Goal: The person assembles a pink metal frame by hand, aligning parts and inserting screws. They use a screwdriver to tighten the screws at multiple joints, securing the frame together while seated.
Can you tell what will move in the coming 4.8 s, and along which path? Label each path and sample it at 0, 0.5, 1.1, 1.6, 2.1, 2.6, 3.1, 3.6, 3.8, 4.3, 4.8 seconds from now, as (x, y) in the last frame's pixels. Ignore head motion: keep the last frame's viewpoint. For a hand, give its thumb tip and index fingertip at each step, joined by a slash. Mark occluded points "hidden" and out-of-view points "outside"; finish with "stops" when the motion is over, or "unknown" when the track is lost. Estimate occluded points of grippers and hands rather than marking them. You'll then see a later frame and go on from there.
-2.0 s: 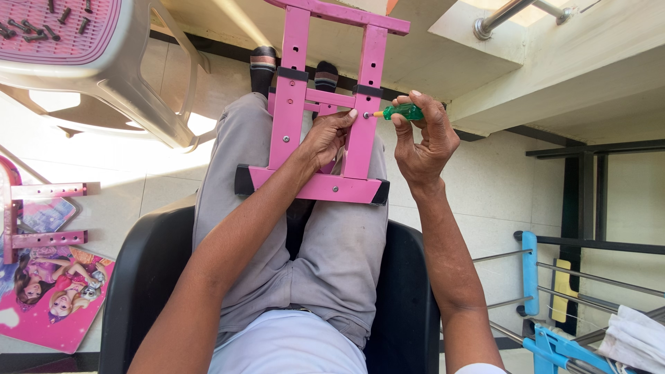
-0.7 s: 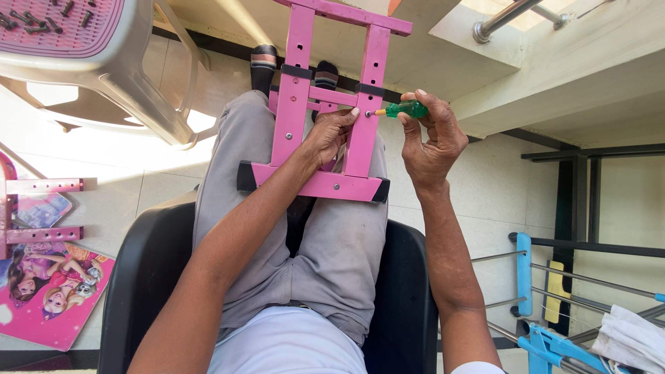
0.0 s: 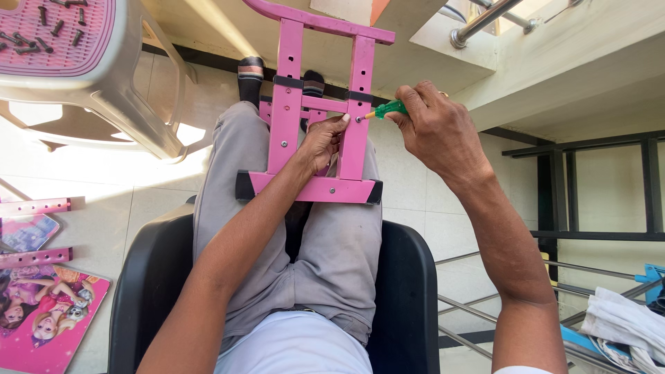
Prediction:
right hand: (386, 117)/(404, 101) (382, 110)/(406, 103) (405, 117)/(392, 105) (389, 115)/(415, 118) (400, 110)/(395, 97) (384, 117)/(409, 114) (398, 126)/(412, 110) (395, 121)/(414, 116) (392, 115)/(415, 120) (391, 133)/(404, 123) (389, 119)/(413, 123)

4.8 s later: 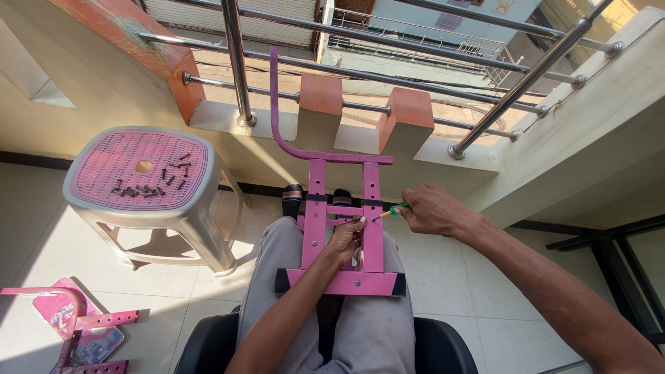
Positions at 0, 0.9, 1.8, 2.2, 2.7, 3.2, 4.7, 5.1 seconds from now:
right hand: (397, 211)/(417, 212) (390, 217)/(407, 213) (398, 219)/(408, 212) (395, 209)/(411, 209) (397, 221)/(403, 211) (392, 221)/(406, 219) (396, 212)/(412, 210) (398, 209)/(412, 206)

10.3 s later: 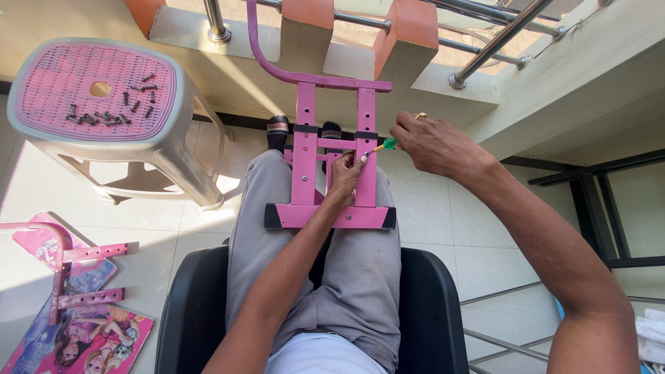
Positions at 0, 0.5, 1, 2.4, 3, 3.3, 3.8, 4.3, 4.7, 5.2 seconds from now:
green and yellow screwdriver: (387, 144) (383, 146) (383, 145) (413, 171) (402, 214) (394, 206) (382, 203) (378, 210) (383, 190) (389, 174)
small metal bolt: hidden hidden hidden hidden hidden hidden hidden (57, 128) (185, 111) (353, 189)
left hand: (366, 157)/(367, 159) (366, 157)/(367, 160) (366, 156)/(367, 159) (352, 160)/(337, 151) (146, 79)/(152, 89) (49, 139)/(32, 125) (70, 134)/(60, 120) (60, 131)/(55, 127) (177, 111)/(172, 106) (346, 192)/(352, 181)
right hand: (395, 147)/(399, 136) (392, 145)/(410, 144) (390, 139)/(410, 150) (434, 192)/(413, 194) (392, 227)/(405, 246) (384, 217)/(392, 235) (372, 216)/(383, 234) (369, 223)/(384, 238) (360, 203)/(351, 206) (366, 187)/(353, 189)

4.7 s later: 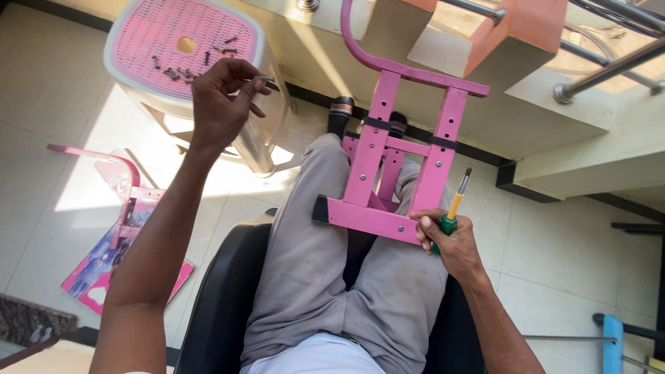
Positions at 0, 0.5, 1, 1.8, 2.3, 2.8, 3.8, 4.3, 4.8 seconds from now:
green and yellow screwdriver: (452, 212) (468, 199) (457, 201) (453, 200) (450, 201) (454, 204) (449, 203) stops
small metal bolt: (266, 83) (422, 206) (411, 211) (413, 211) (411, 211) stops
left hand: (258, 83)/(255, 76) (413, 207)/(424, 198) (408, 214)/(419, 205) (406, 213)/(415, 204) (406, 213)/(414, 204) (407, 216)/(414, 204) stops
right hand: (423, 219)/(411, 219) (438, 208)/(421, 205) (423, 217)/(415, 209) (423, 215)/(412, 211) (421, 216)/(410, 210) stops

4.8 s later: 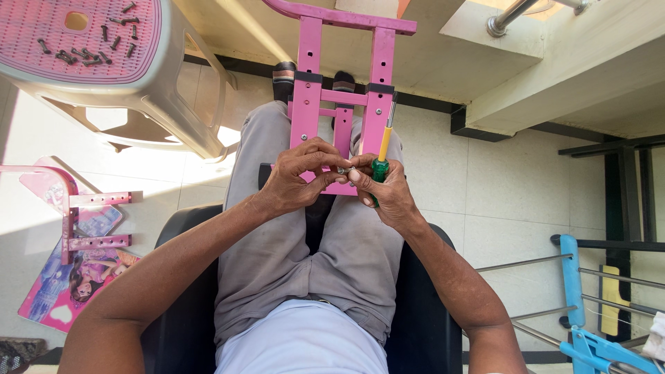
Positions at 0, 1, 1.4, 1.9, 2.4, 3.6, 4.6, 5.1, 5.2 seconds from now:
green and yellow screwdriver: (383, 153) (382, 153) (382, 154) (382, 153) (382, 153) (392, 157) (391, 160) (451, 127) (450, 126)
small metal bolt: (345, 170) (344, 173) (345, 174) (344, 173) (344, 173) (345, 170) (348, 166) (404, 130) (405, 130)
left hand: (344, 178)/(348, 160) (346, 185)/(342, 162) (342, 179)/(345, 167) (343, 187)/(344, 159) (341, 182)/(345, 168) (336, 173)/(337, 164) (335, 163)/(338, 161) (328, 148)/(333, 148) (331, 152)/(336, 152)
right hand: (355, 174)/(348, 169) (355, 174)/(348, 171) (355, 174)/(348, 170) (354, 175)/(348, 170) (354, 175)/(348, 170) (354, 178)/(352, 170) (354, 175)/(355, 167) (412, 133)/(412, 127) (414, 131)/(414, 126)

